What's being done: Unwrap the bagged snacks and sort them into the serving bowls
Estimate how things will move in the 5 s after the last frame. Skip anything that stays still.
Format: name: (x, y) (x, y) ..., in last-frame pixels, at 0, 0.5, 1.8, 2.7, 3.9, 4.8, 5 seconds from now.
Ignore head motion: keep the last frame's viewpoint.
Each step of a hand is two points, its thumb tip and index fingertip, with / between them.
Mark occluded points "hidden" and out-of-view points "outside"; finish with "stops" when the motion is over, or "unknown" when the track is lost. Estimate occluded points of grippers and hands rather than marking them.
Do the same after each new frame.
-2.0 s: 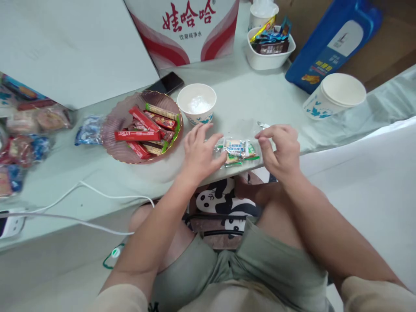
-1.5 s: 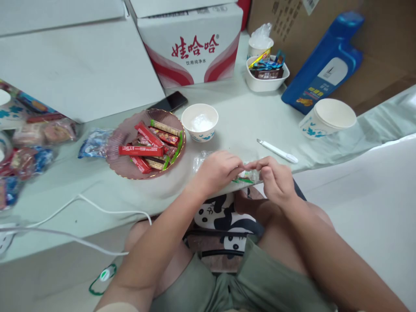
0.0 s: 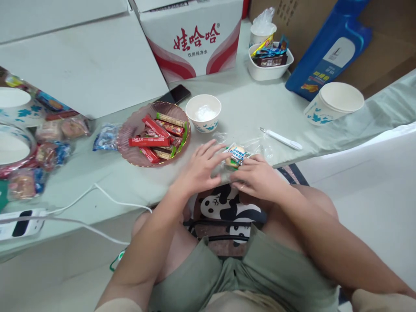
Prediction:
green cracker packets: (237, 157) (239, 162) (227, 161) (223, 154) (226, 152) (231, 143) (233, 142)
clear plastic wrap: (239, 154) (241, 162) (228, 162) (234, 153) (232, 156) (228, 161) (227, 164)
left hand: (216, 174)/(231, 156) (218, 170)/(219, 171) (208, 172)/(208, 177) (217, 169)/(219, 168) (205, 165)/(211, 140) (203, 167)/(209, 143) (204, 167)/(212, 144)
right hand: (233, 185)/(232, 181) (233, 196)/(231, 197) (225, 147)/(225, 136) (225, 163)/(217, 151) (228, 161)/(222, 143) (231, 149)/(230, 136) (232, 151)/(231, 138)

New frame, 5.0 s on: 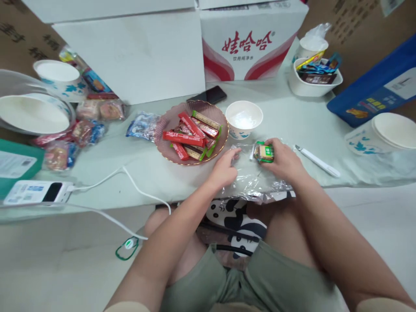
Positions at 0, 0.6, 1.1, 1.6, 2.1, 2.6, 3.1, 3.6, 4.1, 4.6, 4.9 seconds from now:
green cracker packets: (263, 153) (228, 123) (196, 140) stops
clear plastic wrap: (256, 175) (253, 177) (257, 176) (258, 176) (263, 182) (274, 194) (269, 211) (244, 188) (252, 185) (256, 187) (256, 185)
left hand: (232, 173)/(243, 151) (237, 173)/(245, 150) (231, 176)/(241, 145) (230, 172)/(239, 139) (234, 172)/(237, 137) (233, 164)/(236, 148) (247, 173)/(248, 159) (254, 166)/(247, 170) (259, 159)/(250, 165) (260, 165)/(254, 165) (257, 161)/(251, 163)
right hand: (262, 162)/(263, 148) (225, 144)/(224, 116) (262, 194)/(262, 171) (278, 204)/(274, 207) (301, 226)/(292, 225) (330, 239)/(322, 243) (306, 229)/(296, 224) (258, 166)/(253, 170) (267, 164)/(262, 171) (268, 164)/(261, 165) (266, 159)/(261, 167)

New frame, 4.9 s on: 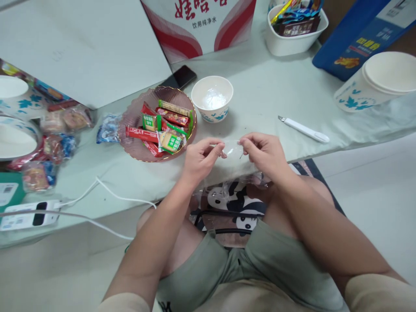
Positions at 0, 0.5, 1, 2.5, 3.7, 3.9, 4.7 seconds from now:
clear plastic wrap: (232, 170) (233, 165) (236, 164) (256, 151) (251, 140) (249, 143) (262, 146)
left hand: (226, 144)/(225, 148) (221, 141)/(218, 146) (231, 170)/(224, 164) (219, 143)/(209, 143) (216, 136)/(209, 142) (216, 137)/(209, 142) (223, 153)/(209, 136)
right hand: (238, 140)/(237, 150) (255, 126)/(253, 131) (256, 121)/(257, 126) (315, 116)/(313, 116) (271, 179)/(269, 179) (284, 173)/(284, 177) (332, 145)/(338, 144)

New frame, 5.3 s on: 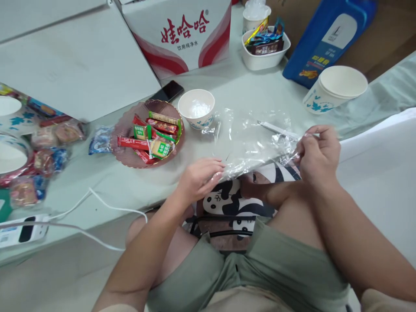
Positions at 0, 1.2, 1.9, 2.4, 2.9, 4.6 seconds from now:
clear plastic wrap: (252, 145) (235, 145) (234, 144) (236, 147) (238, 152) (236, 180)
left hand: (220, 172)/(224, 174) (201, 143)/(200, 150) (202, 143)/(200, 150) (200, 143)/(201, 149) (201, 159)/(199, 154) (225, 200)/(232, 159)
right hand: (300, 138)/(307, 135) (269, 130)/(275, 125) (268, 126)/(272, 130) (273, 127)/(276, 125) (271, 131)/(277, 121) (241, 153)/(230, 154)

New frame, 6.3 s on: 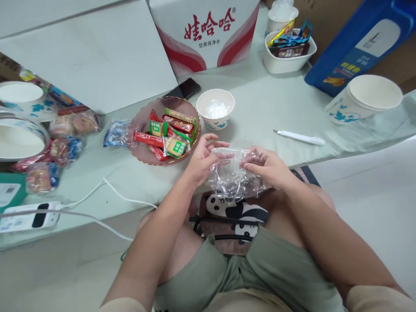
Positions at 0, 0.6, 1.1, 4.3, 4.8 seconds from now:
clear plastic wrap: (235, 173) (237, 162) (239, 158) hidden hidden
wrapped bundle of blue snack packets: (116, 133) (116, 133) (116, 133) hidden (237, 156)
left hand: (223, 157)/(218, 142) (227, 157)/(223, 153) (223, 159)/(226, 150) outside/(22, 178) (247, 178)/(235, 151)
right hand: (243, 161)/(243, 154) (251, 155)/(249, 150) (247, 158)/(252, 153) unknown

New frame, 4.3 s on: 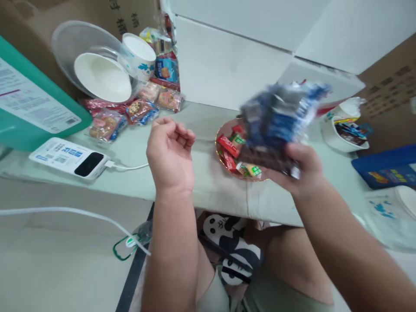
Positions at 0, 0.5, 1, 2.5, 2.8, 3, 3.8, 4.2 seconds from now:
wrapped bundle of blue snack packets: hidden (365, 212) (304, 201) (301, 196) (304, 197) (303, 196) (306, 193) (303, 197)
white utility knife: (349, 205) (349, 205) (346, 203) (334, 198) (340, 202) (348, 202) stops
left hand: (169, 113)/(170, 131) (346, 229)/(321, 196) (282, 202)/(280, 192) (280, 213)/(281, 211) (279, 203)/(278, 194) (280, 204)/(278, 197) (288, 198)/(285, 201) (277, 197)/(278, 189)

